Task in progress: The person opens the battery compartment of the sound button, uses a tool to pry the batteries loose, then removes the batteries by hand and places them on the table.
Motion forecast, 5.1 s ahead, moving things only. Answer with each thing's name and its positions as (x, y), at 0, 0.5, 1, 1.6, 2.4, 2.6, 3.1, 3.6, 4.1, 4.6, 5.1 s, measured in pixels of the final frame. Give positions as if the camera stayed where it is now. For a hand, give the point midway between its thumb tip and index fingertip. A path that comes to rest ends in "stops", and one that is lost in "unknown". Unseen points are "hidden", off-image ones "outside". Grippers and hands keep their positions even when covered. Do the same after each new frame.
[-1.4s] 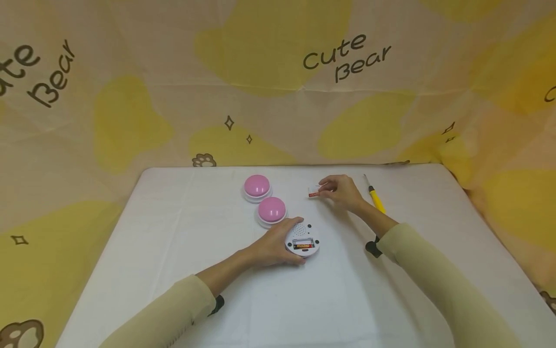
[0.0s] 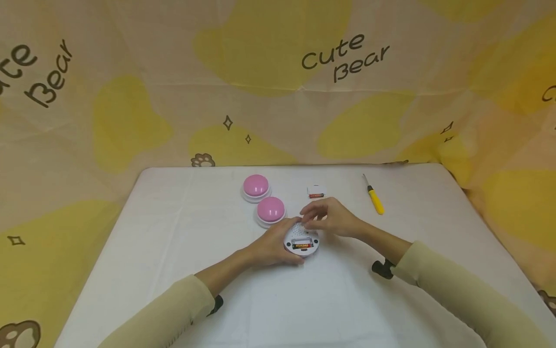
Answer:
pink and white sound button: (301, 241) (300, 240) (299, 240) (300, 240) (302, 239) (302, 239) (302, 240) (302, 239) (302, 241) (273, 212) (238, 201)
red and black battery: (302, 246) (300, 246) (300, 246) (301, 245) (315, 201) (316, 197) (317, 197) (316, 200) stops
left hand: (301, 240) (301, 241) (300, 241) (300, 241) (300, 240) (300, 240) (300, 240) (299, 240) (299, 239) (270, 212) (238, 200)
right hand: (300, 221) (295, 242) (294, 245) (294, 246) (310, 203) (312, 197) (313, 195) (312, 199) (311, 200) (317, 196) (330, 184)

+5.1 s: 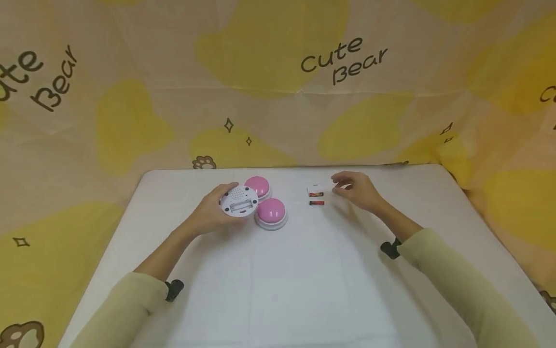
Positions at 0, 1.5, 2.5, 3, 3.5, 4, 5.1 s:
pink and white sound button: (239, 202) (228, 208) stops
left hand: (239, 201) (258, 200) (273, 210) (273, 209) (276, 209) (282, 205) (284, 213)
right hand: (330, 185) (306, 194) (294, 206) (294, 208) (301, 206) (305, 202) (308, 202)

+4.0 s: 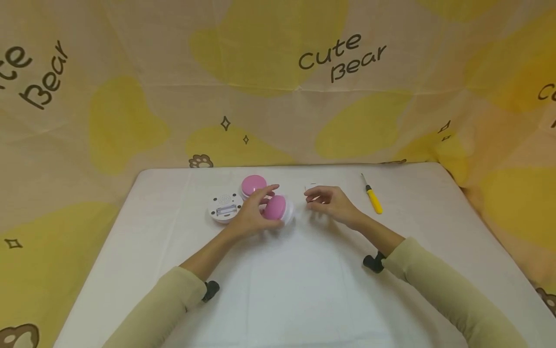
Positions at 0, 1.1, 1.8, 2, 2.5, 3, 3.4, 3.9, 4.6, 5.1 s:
pink and white sound button: (278, 211) (278, 218) (286, 222) stops
left hand: (279, 204) (282, 212) (286, 219) (284, 217) (286, 225) stops
right hand: (303, 201) (306, 201) (297, 211) (292, 215) (287, 220) stops

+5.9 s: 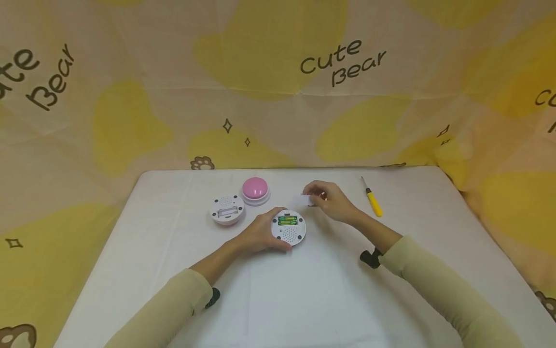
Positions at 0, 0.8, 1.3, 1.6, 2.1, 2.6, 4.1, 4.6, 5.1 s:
white battery cover: (301, 200) (333, 189) stops
yellow-handled screwdriver: (371, 197) (371, 197) (371, 197) (371, 197) (371, 197) (371, 197) (366, 184) (345, 192) (333, 200)
right hand: (304, 197) (339, 185) (337, 189) (336, 189) (346, 180) (361, 186) (358, 183) (341, 192) (328, 200)

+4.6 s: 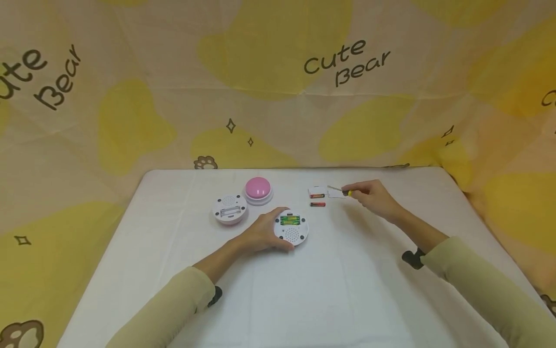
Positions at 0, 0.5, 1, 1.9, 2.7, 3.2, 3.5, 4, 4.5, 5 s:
yellow-handled screwdriver: (348, 192) (336, 200) (327, 209) (321, 215) (317, 213) (318, 214) (319, 214) stops
right hand: (344, 192) (331, 201) (323, 209) (315, 214) (313, 214) (313, 214) (315, 215) stops

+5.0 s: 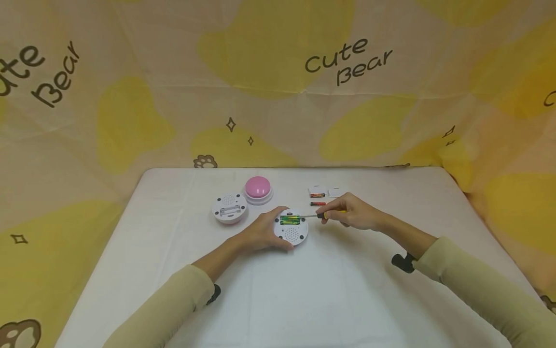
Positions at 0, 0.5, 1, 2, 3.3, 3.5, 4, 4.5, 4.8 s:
yellow-handled screwdriver: (322, 216) (325, 211) (327, 208) (326, 213) (327, 221) stops

